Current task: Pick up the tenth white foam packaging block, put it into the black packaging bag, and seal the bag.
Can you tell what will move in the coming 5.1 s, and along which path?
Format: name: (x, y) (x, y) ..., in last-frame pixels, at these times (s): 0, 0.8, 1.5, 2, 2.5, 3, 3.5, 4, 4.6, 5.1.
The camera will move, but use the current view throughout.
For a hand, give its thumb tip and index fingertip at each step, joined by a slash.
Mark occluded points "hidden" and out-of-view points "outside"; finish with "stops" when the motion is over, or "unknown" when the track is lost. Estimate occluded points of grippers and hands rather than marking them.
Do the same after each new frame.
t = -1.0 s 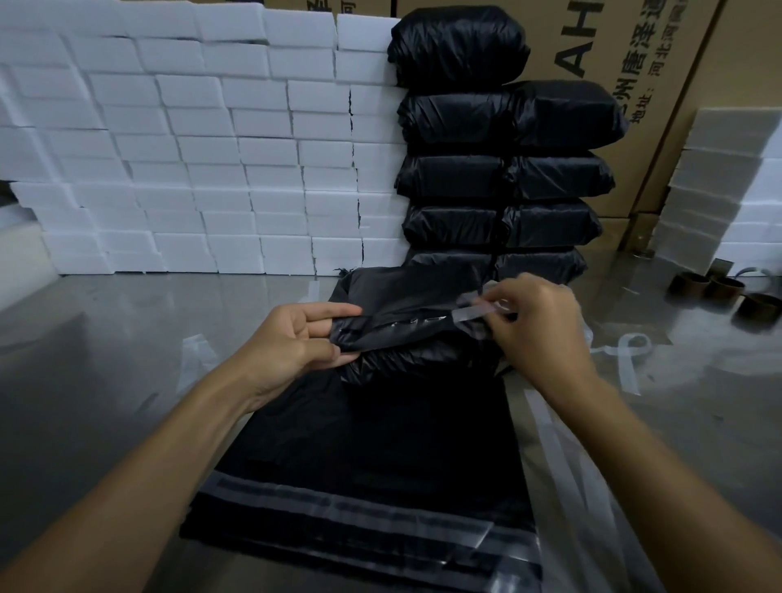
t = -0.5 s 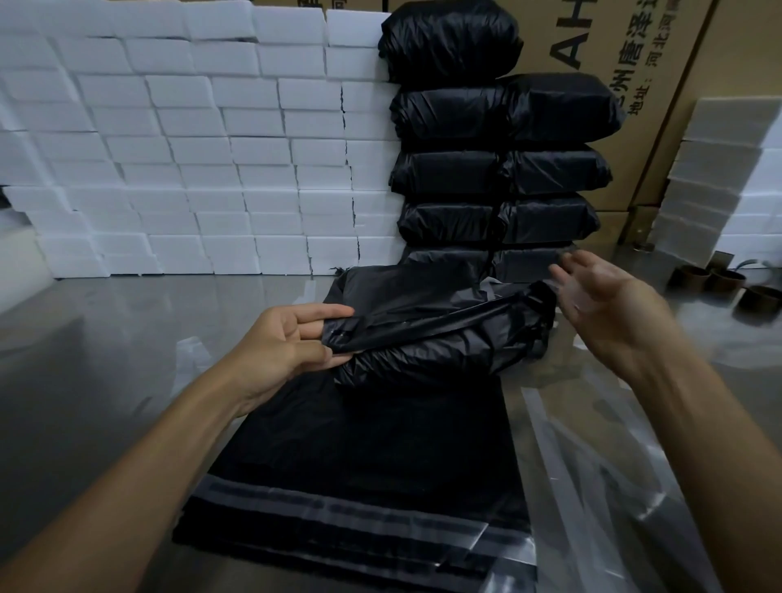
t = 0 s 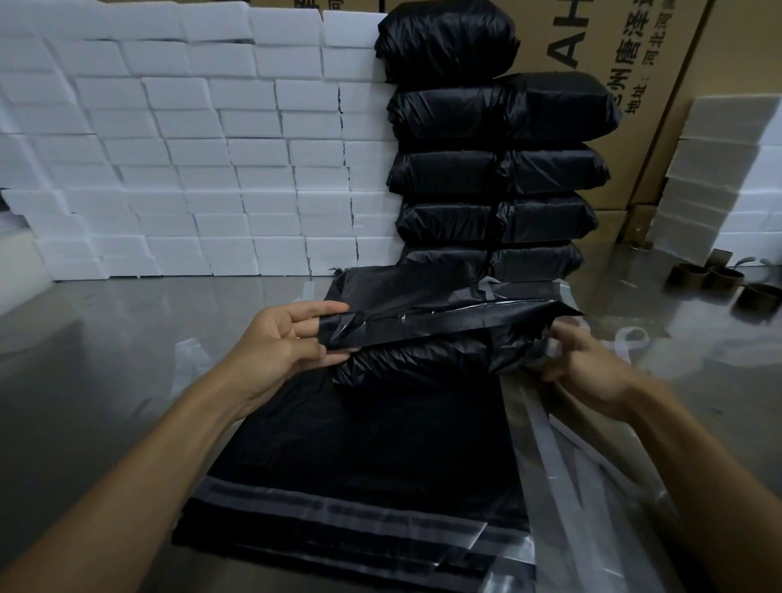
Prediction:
filled black plastic packaging bag: (430, 328) (420, 332) (422, 342) (418, 344) (417, 329) (418, 331) (420, 344) (424, 342) (432, 337) (428, 328)
left hand: (324, 355)/(349, 314) (328, 309)/(334, 324) (326, 304)/(338, 323) (337, 326)/(328, 355) (389, 312)/(392, 305) (397, 338)/(361, 303) (386, 329)/(355, 382) (385, 385)/(365, 378) (423, 365)/(381, 302) (394, 327)/(379, 302)
right hand: (543, 377)/(511, 333) (489, 325)/(491, 324) (514, 296)/(494, 304) (490, 327)/(497, 362) (427, 320)/(418, 305) (432, 333)/(466, 299) (452, 338)/(499, 385) (478, 325)/(497, 376) (452, 340)/(468, 323) (467, 325)/(466, 314)

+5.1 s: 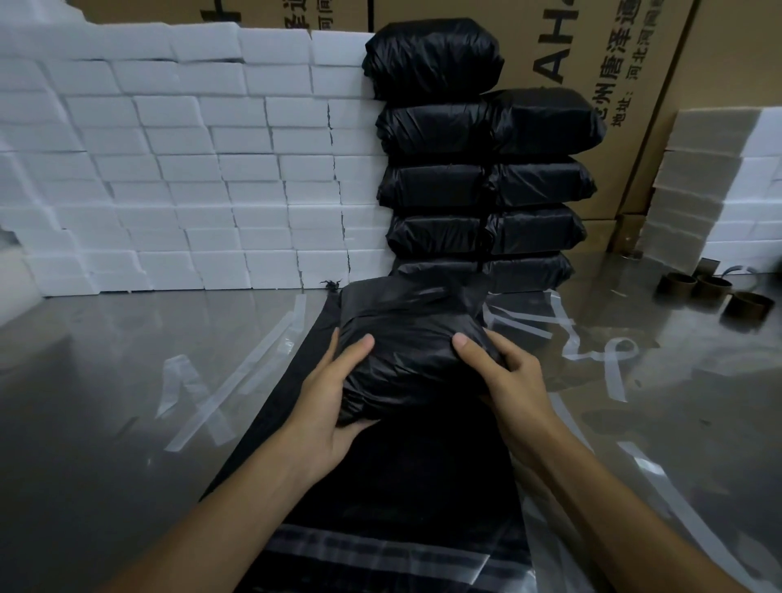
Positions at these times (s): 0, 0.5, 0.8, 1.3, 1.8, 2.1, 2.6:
filled black plastic packaging bag: (412, 346) (471, 304) (572, 165) (575, 71) (556, 51) (550, 51) (556, 48)
left hand: (380, 343)/(368, 317) (401, 341)/(398, 318) (398, 379)/(376, 345) (402, 380)/(376, 341) (401, 377)/(375, 337) (401, 373)/(375, 335) (384, 362)/(348, 339)
right hand: (454, 340)/(454, 328) (504, 309)/(483, 307) (610, 190)/(577, 175) (594, 46)/(575, 79) (553, 57)/(559, 63) (490, 103)/(523, 77) (453, 356)/(479, 335)

